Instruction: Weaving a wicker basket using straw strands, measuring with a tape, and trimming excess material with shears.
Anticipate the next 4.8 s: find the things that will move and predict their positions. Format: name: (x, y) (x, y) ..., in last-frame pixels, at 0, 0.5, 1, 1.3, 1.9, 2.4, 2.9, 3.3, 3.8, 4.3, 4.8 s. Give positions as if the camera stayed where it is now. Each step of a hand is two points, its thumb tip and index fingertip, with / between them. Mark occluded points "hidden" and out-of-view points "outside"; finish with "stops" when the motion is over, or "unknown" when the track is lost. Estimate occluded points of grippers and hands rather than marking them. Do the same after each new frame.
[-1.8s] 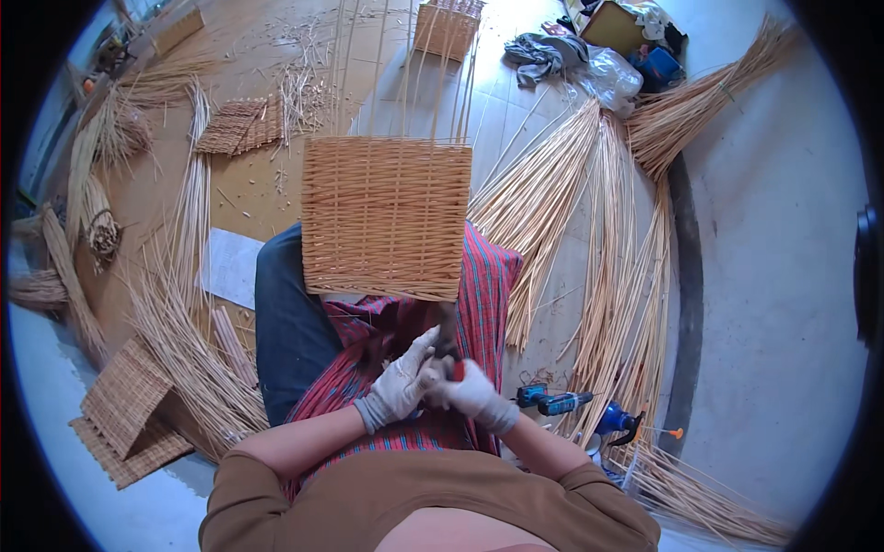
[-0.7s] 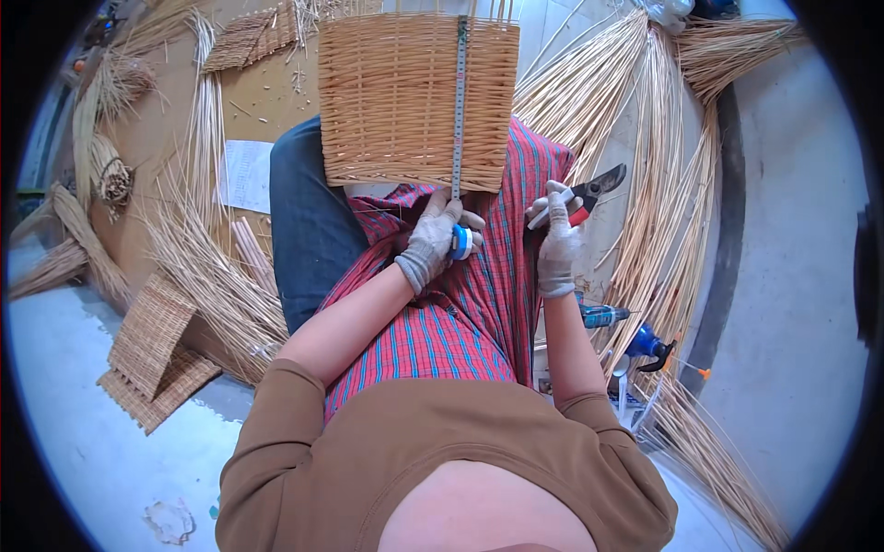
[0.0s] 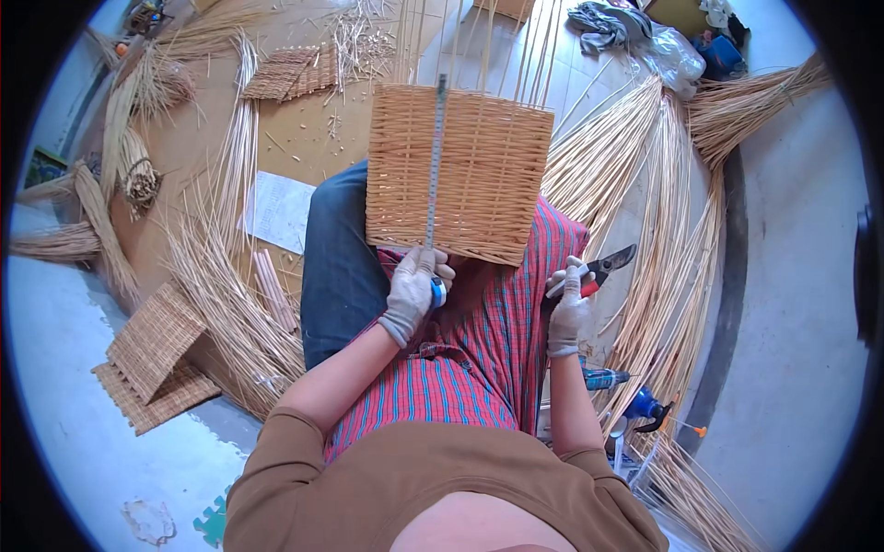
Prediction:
unfinished wicker basket with long stakes: (456, 174) (456, 174) (456, 174) (456, 174) (457, 182) (457, 180) (479, 174) (436, 165) (492, 188) (462, 186) (462, 186)
blue tape measure: (437, 291) (431, 289) (428, 278) (505, 257) (518, 164) (566, 137) (574, 167) (532, 238) (560, 272) (508, 304) (494, 326)
red-handled pruning shears: (597, 272) (582, 282) hidden hidden hidden hidden hidden hidden hidden hidden hidden
left hand: (430, 249)/(440, 258) (422, 250)/(428, 246) (447, 273)/(453, 279) (501, 264)/(508, 273) (369, 112)/(363, 100) (363, 104)/(362, 98) (390, 98)/(377, 75) (525, 143)/(507, 122) (387, 117)/(382, 97) (390, 102)/(392, 79) (470, 94)/(451, 89)
right hand: (573, 267)/(569, 258) (581, 267)/(570, 263) (576, 254)/(586, 252) (535, 242)/(525, 239) (518, 160)/(529, 173) (561, 132)/(574, 142) (563, 142)/(561, 153) (551, 205)/(530, 212) (574, 243)/(554, 251) (525, 271)/(504, 277) (500, 293)/(484, 297)

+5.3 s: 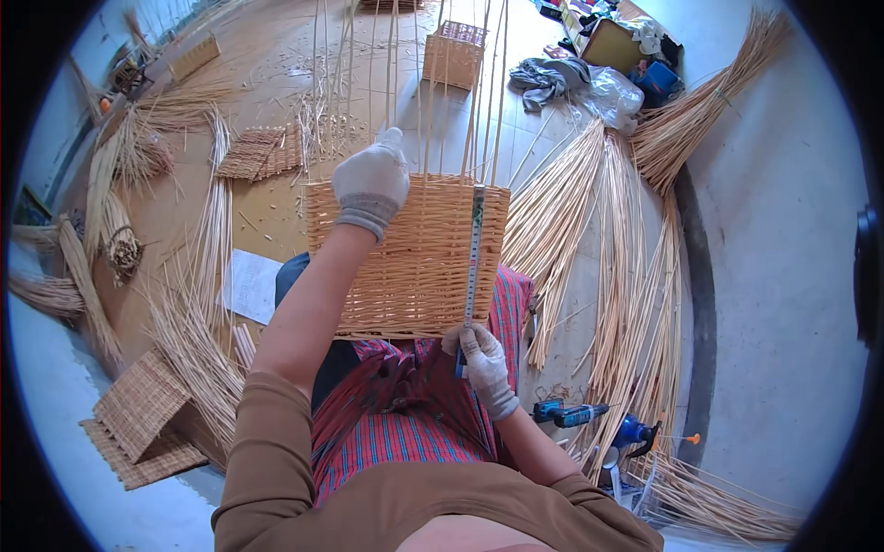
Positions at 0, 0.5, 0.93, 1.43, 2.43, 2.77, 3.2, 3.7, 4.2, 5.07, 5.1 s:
unfinished wicker basket with long stakes: (410, 259) (418, 262) (418, 259) (411, 245) stops
blue tape measure: (461, 363) (466, 373) (452, 341) (430, 368) (420, 375) (417, 383) (431, 374) (413, 374) (415, 363) (374, 362) (373, 359)
red-handled pruning shears: hidden hidden hidden hidden (526, 302) (537, 306) (552, 312) (571, 319) (529, 310) (451, 286) (450, 288)
left hand: (401, 149)/(394, 148) (439, 196)/(432, 158) (431, 207)/(429, 167) (401, 244)/(397, 233) (424, 334)/(434, 334) (434, 349)/(442, 354) (429, 343)/(440, 350) (411, 332)/(425, 339) (417, 325)/(430, 326) (365, 321)/(378, 329) (365, 318)/(378, 325)
right hand: (465, 330)/(450, 336) (469, 339)/(453, 343) (450, 299)/(438, 308) (436, 334)/(427, 345) (529, 303)/(520, 306) (521, 320)/(523, 318) (521, 318)/(523, 321) (559, 333)/(567, 324) (507, 336)/(510, 313) (427, 306)/(430, 301) (424, 308)/(429, 303)

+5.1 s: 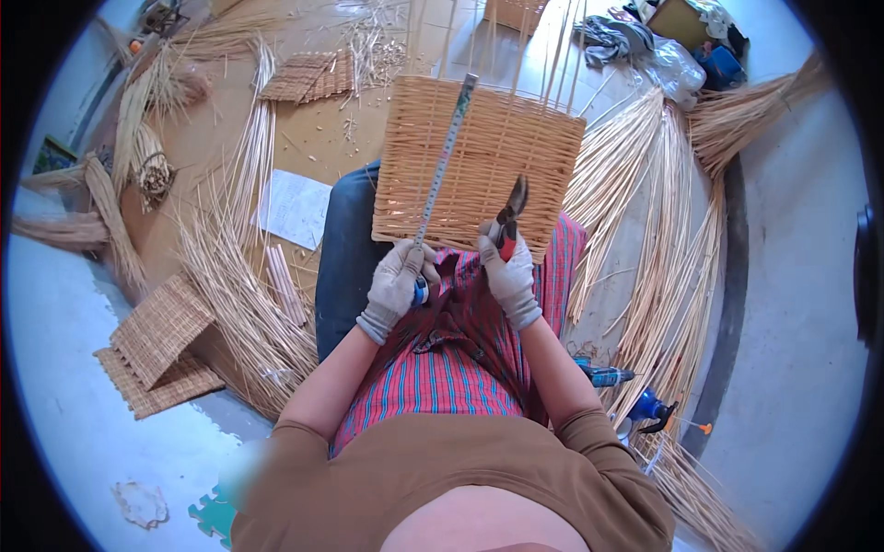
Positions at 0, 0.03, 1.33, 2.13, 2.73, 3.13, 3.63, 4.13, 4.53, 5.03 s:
unfinished wicker basket with long stakes: (477, 163) (478, 167) (478, 189) (476, 190) (484, 196) (490, 184) (474, 176) (447, 178) (464, 181) (459, 210)
red-handled pruning shears: (510, 221) (508, 222) (578, 148) (542, 93) (583, 219) (575, 207) (574, 271) hidden hidden hidden
left hand: (416, 246)/(428, 256) (417, 243)/(429, 252) (478, 131)/(468, 130) (473, 141)/(475, 122) (537, 154)/(533, 150) (535, 154)/(528, 150) (522, 160)/(534, 149) (555, 175)/(538, 154) (537, 211)/(521, 175) (462, 183)/(454, 159)
right hand: (482, 238)/(486, 233) (479, 240)/(484, 235) (610, 141)/(604, 127) (515, 119)/(514, 114) (566, 234)/(591, 226) (565, 223)/(587, 223) (558, 268)/(581, 271) (568, 225)/(580, 219) (590, 198)/(596, 188) (613, 225)/(592, 212)

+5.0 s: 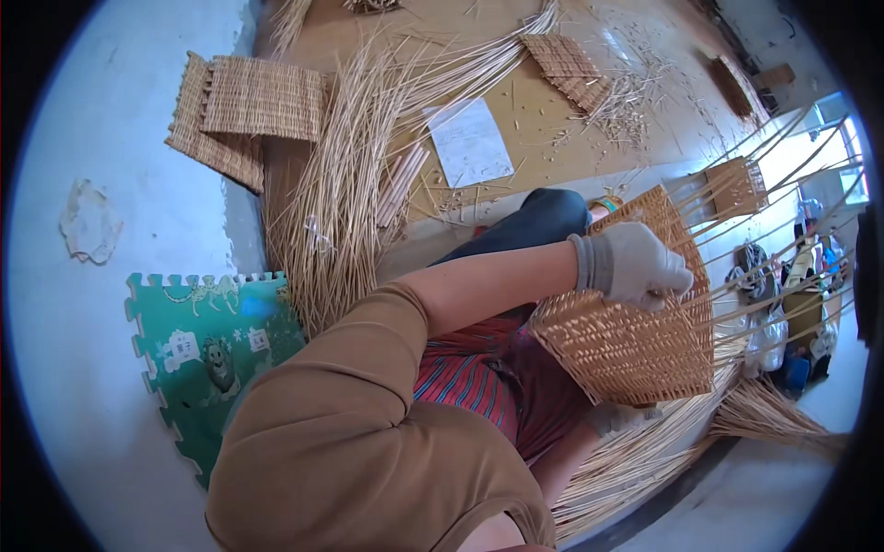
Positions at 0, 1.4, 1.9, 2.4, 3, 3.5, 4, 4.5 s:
unfinished wicker basket with long stakes: (633, 315) (633, 317) (632, 317) (630, 316) (658, 290) (667, 293) stops
blue tape measure: hidden (365, 328) (345, 299) (369, 288) (536, 357) (616, 292) (623, 290) (627, 301)
single long straw strand: hidden hidden hidden hidden hidden (729, 431) (648, 398) (710, 435)
left hand: (657, 305)/(670, 288) (369, 301)/(367, 302) (342, 271)/(339, 260) (378, 256)/(379, 260) (590, 345)/(595, 339) (664, 304)/(679, 256) (659, 305)/(688, 294) (662, 314)/(682, 290)
right hand: (660, 407)/(654, 383) (642, 394)/(640, 388) (646, 393)/(639, 389) (646, 397)/(645, 399) (653, 356)/(659, 342) (708, 350)/(716, 346) (667, 307)/(680, 307) (705, 331)/(714, 329)

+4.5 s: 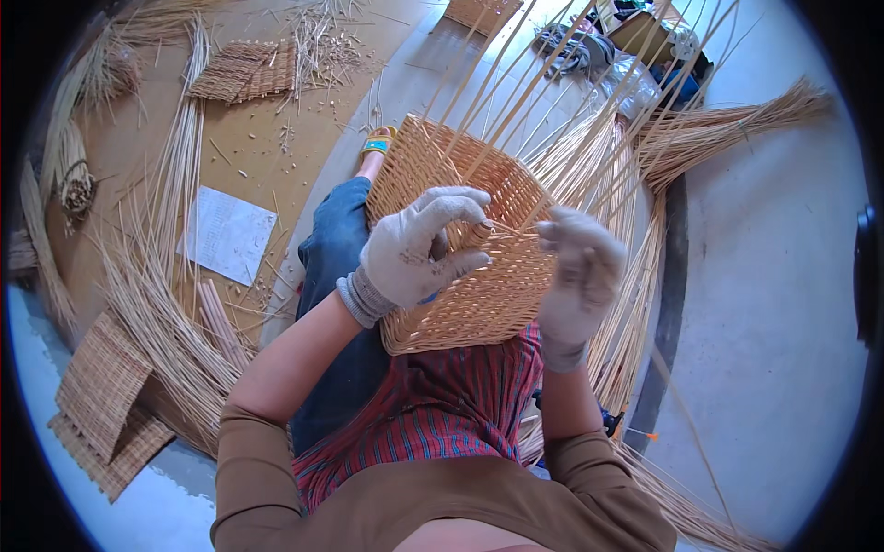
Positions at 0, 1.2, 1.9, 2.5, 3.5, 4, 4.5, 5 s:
unfinished wicker basket with long stakes: (463, 237) (490, 235) (490, 227) (499, 242) (487, 263) (433, 246) (425, 245) (435, 256)
blue tape measure: (430, 297) (431, 291) (393, 243) (387, 252) (380, 277) (322, 235) hidden hidden
single long straw strand: (646, 345) (543, 345) (536, 358) (552, 289) (531, 227) hidden hidden hidden
left hand: (481, 261)/(478, 217) (474, 260)/(470, 214) (466, 215)/(489, 215) (437, 224)/(470, 229) (438, 211)/(454, 203) (354, 153)/(369, 129) (446, 165)/(438, 154) (454, 161)/(448, 152)
right hand: (546, 240)/(554, 230) (508, 265)/(508, 233) (477, 266)/(497, 259) (498, 252)/(504, 256) (581, 252)/(578, 243) (506, 268)/(535, 242) (485, 161)/(495, 151) (491, 142)/(478, 135)

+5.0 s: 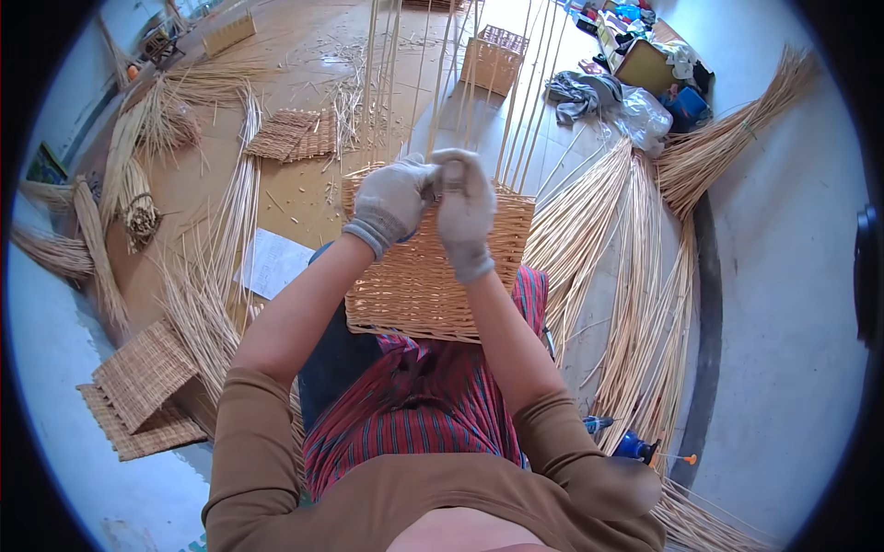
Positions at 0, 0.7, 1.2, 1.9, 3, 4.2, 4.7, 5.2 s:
unfinished wicker basket with long stakes: (431, 259) (439, 257) (431, 259) (424, 258) (428, 229) (432, 234) (435, 240) (438, 232)
blue tape measure: hidden hidden hidden (427, 431) (461, 356) (436, 353) (423, 355) (391, 350)
left hand: (440, 185)/(436, 180) (445, 199)/(446, 183) (469, 216)/(481, 183) (474, 401)/(470, 345) (456, 317)/(465, 317) (430, 315)/(438, 319) (414, 316)/(424, 321) (380, 314)/(393, 318)
right hand: (452, 161)/(443, 158) (504, 226)/(523, 193) (507, 217)/(511, 187) (440, 410)/(433, 395) (490, 229)/(508, 221) (493, 235)/(517, 224) (499, 243)/(519, 231) (502, 237)/(524, 226)

